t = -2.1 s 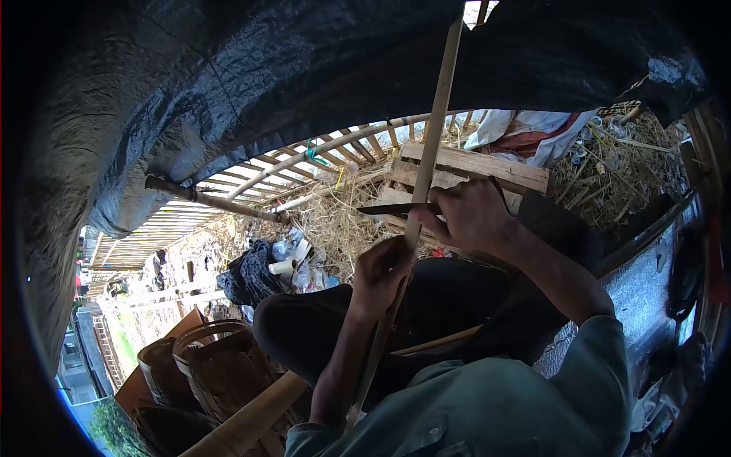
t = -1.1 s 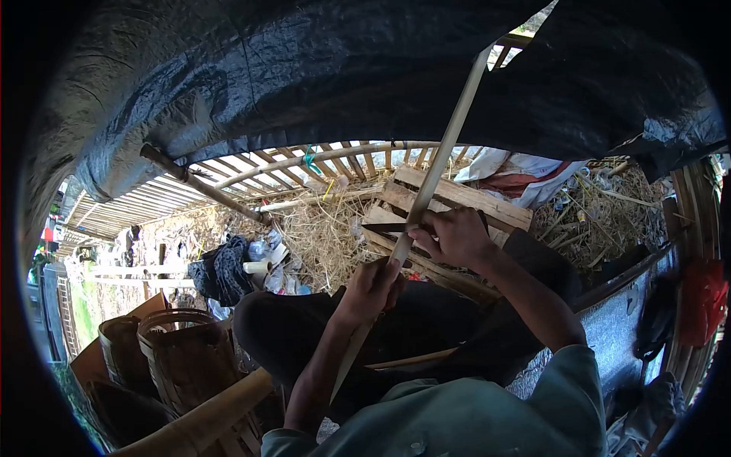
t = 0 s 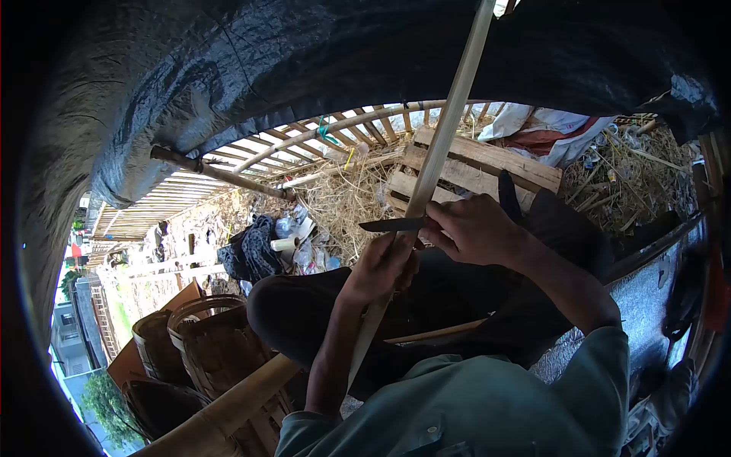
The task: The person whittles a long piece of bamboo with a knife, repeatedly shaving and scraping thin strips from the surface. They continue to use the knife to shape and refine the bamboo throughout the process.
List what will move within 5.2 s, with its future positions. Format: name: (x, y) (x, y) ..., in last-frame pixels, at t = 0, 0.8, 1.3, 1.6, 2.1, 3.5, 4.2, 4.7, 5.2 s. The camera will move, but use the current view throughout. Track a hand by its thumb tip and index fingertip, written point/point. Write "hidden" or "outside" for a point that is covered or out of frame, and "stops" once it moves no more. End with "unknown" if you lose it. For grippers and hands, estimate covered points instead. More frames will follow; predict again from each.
long bamboo strip: (415, 213) (414, 226) (414, 215) (418, 210) (430, 198) (450, 234) (437, 201) (379, 231) (382, 214)
knife: (407, 224) (434, 150) (425, 149) (422, 146) (433, 126) hidden hidden (438, 251) (381, 201)
left hand: (410, 237)/(419, 246) (412, 243)/(409, 257) (412, 249)/(406, 256) (412, 242)/(412, 263) (428, 212)/(418, 203) unknown
right hand: (425, 232)/(442, 221) (443, 162)/(465, 170) (445, 166)/(463, 174) (439, 161)/(453, 168) (449, 138)/(458, 152) (473, 137)/(474, 130) (482, 150)/(467, 130) (409, 197)/(419, 191) (401, 217)/(410, 205)

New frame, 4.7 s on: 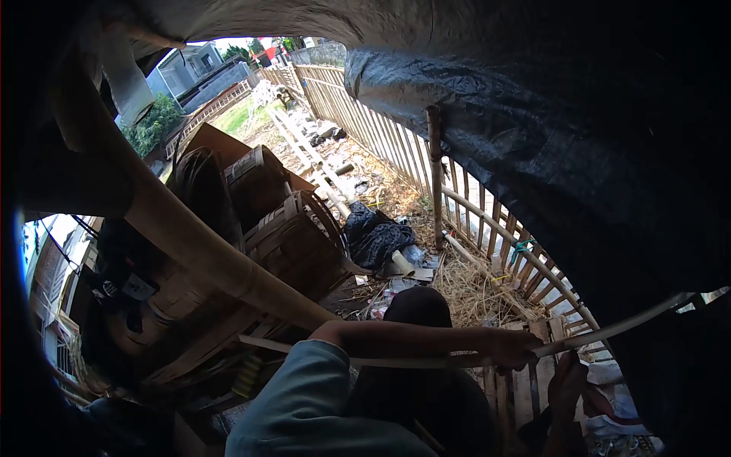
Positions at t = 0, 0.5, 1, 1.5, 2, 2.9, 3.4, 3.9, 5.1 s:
long bamboo strip: (537, 353) (554, 348) (546, 347) (558, 347) (568, 348) (573, 351) (571, 354) stops
knife: (535, 394) (554, 341) (541, 350) (582, 330) (564, 345) (563, 348) (555, 356) (592, 346) (615, 332)
left hand: (537, 357)/(530, 362) (545, 356)/(534, 365) (514, 366)/(522, 363) (531, 361)/(543, 356) (552, 348)/(547, 361) (562, 361)/(552, 368) (560, 361)/(550, 368) (560, 357)/(554, 361) (559, 351)/(550, 367)
right hand: (563, 354)/(563, 356) (553, 359)/(558, 358) (544, 365)/(546, 368) (581, 343)/(582, 349) (566, 360)/(566, 368) (562, 358)/(568, 368) (559, 364)/(565, 369) (590, 358)/(589, 367) (611, 342)/(607, 352)

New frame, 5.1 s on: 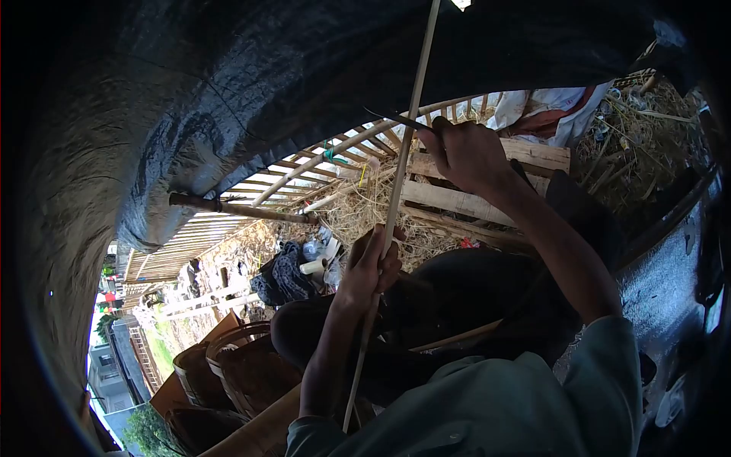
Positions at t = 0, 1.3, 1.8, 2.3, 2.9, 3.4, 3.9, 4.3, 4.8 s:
long bamboo strip: (393, 210) (399, 213) (398, 200) (400, 204) (408, 208) (396, 208) (402, 194) (397, 204) (411, 209)
knife: (411, 123) (396, 158) (388, 209) (392, 219) (421, 142) (406, 186) (401, 205) (395, 219) (428, 123)
left hand: (381, 226)/(403, 238) (396, 232)/(407, 249) (394, 216)/(404, 234) (401, 228)/(404, 249) (415, 228)/(417, 238) (390, 220)/(401, 238) (396, 212)/(405, 234) (391, 221)/(402, 235) (411, 218)/(417, 237)
right hand: (419, 137)/(440, 139) (408, 170)/(426, 164) (404, 218)/(426, 209) (402, 228)/(428, 214) (431, 152)/(457, 161) (422, 200)/(434, 189) (408, 218)/(425, 207) (404, 230)/(426, 221) (431, 138)/(452, 147)

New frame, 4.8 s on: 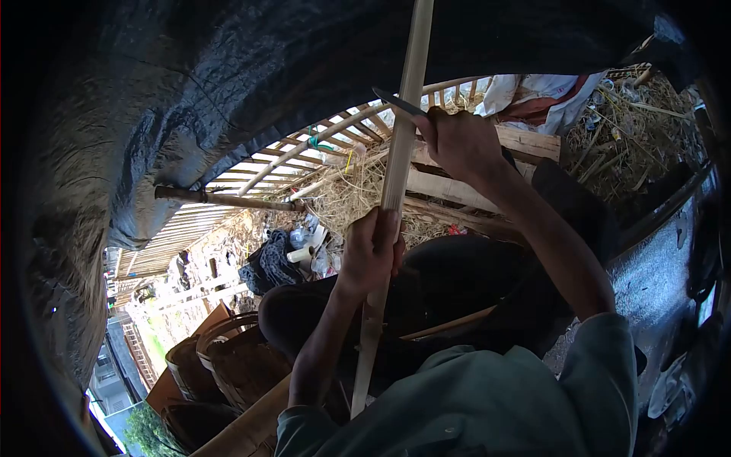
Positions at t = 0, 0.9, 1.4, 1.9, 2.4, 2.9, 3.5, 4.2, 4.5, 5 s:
long bamboo strip: (392, 199) (376, 199) (376, 204) (385, 200) (375, 198) (377, 193) (377, 199) (382, 202) (382, 204) (386, 196)
knife: (410, 110) (380, 183) (382, 189) (402, 94) (379, 150) (375, 211) (370, 221) (399, 79) (374, 183) (416, 51)
left hand: (391, 209)/(398, 228) (381, 219)/(382, 227) (380, 215)/(386, 210) (388, 220)/(392, 221) (379, 223)/(380, 223) (380, 224)/(377, 222) (377, 227)/(385, 232) (386, 228)/(380, 230) (385, 229)/(380, 225) (386, 231)/(379, 235)
right hand: (413, 125)/(435, 134) (390, 193)/(413, 189) (382, 202)/(412, 191) (411, 105)/(439, 127) (391, 161)/(422, 163) (379, 220)/(407, 206) (379, 229)/(403, 215) (405, 89)/(423, 103) (380, 193)/(403, 184) (422, 62)/(456, 84)

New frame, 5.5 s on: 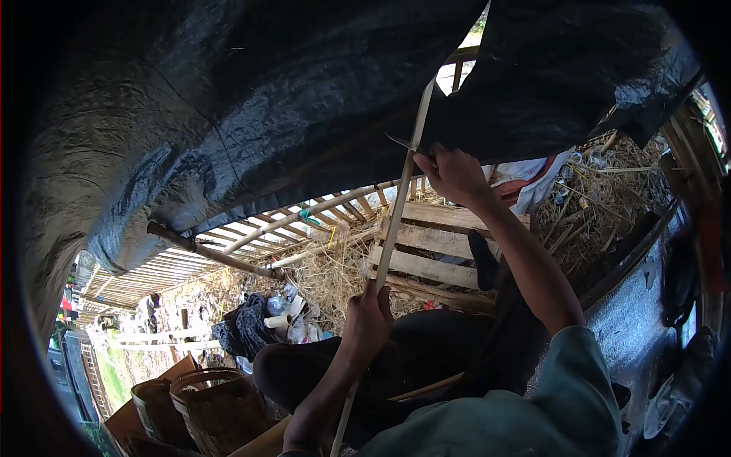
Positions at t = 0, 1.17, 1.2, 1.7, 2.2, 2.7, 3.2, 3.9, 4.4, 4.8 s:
long bamboo strip: (385, 258) (380, 264) (379, 264) (381, 264) (376, 269) (377, 269) (374, 271) (376, 278) (374, 271) (376, 269)
knife: (411, 147) (404, 195) (404, 196) (444, 121) (432, 118) (434, 135) (428, 141) (427, 135) (427, 142) (430, 136)
left hand: (386, 289)/(381, 293) (373, 305)/(366, 307) (373, 304)/(367, 306) (375, 303)/(369, 305) (369, 302)/(368, 322) (375, 299)/(374, 319) (367, 295)/(368, 323) (374, 294)/(376, 323) (371, 291)/(371, 323) (374, 286)/(374, 319)
right hand: (420, 158)/(438, 163) (412, 201)/(420, 203) (412, 202)/(420, 203) (450, 128)/(464, 138) (447, 118)/(445, 139) (445, 133)/(451, 151) (437, 147)/(441, 160) (437, 140)/(439, 147) stops

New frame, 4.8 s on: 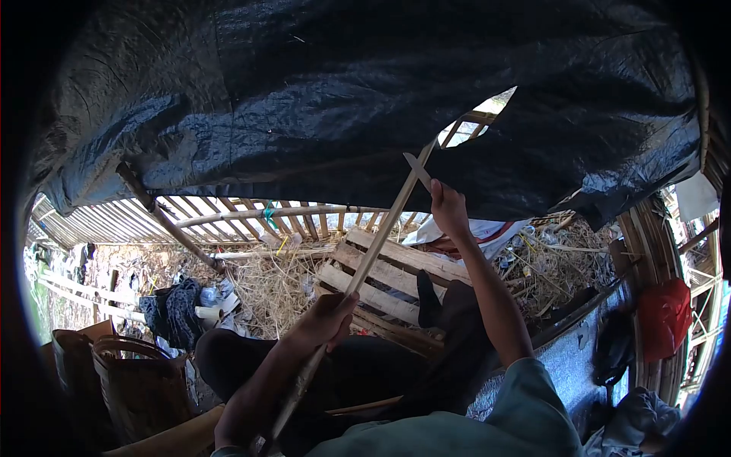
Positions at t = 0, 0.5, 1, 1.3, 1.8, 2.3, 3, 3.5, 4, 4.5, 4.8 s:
long bamboo strip: (359, 278) (363, 278) (359, 279) (361, 281) (356, 284) (357, 281) (355, 283) (350, 286) (351, 291) stops
knife: (425, 178) (428, 183) (422, 189) (424, 190) (415, 200) (423, 179) (418, 200) (423, 175) (413, 206) (421, 181) (424, 175)
left hand: (354, 292)/(346, 323) (358, 293)/(349, 323) (354, 293)/(347, 322) (359, 296)/(352, 323) (355, 296)/(349, 323) (362, 305)/(352, 317) (362, 303)/(350, 311) (359, 306)/(345, 316) stops
right hand: (434, 182)/(432, 191) (437, 189)/(434, 196) (432, 191)/(431, 198) (433, 194)/(434, 206) (426, 202)/(429, 211) (433, 183)/(433, 193) (431, 204)/(433, 218) (431, 179)/(430, 191) (423, 211)/(427, 228) (429, 186)/(426, 201) (431, 180)/(430, 197)

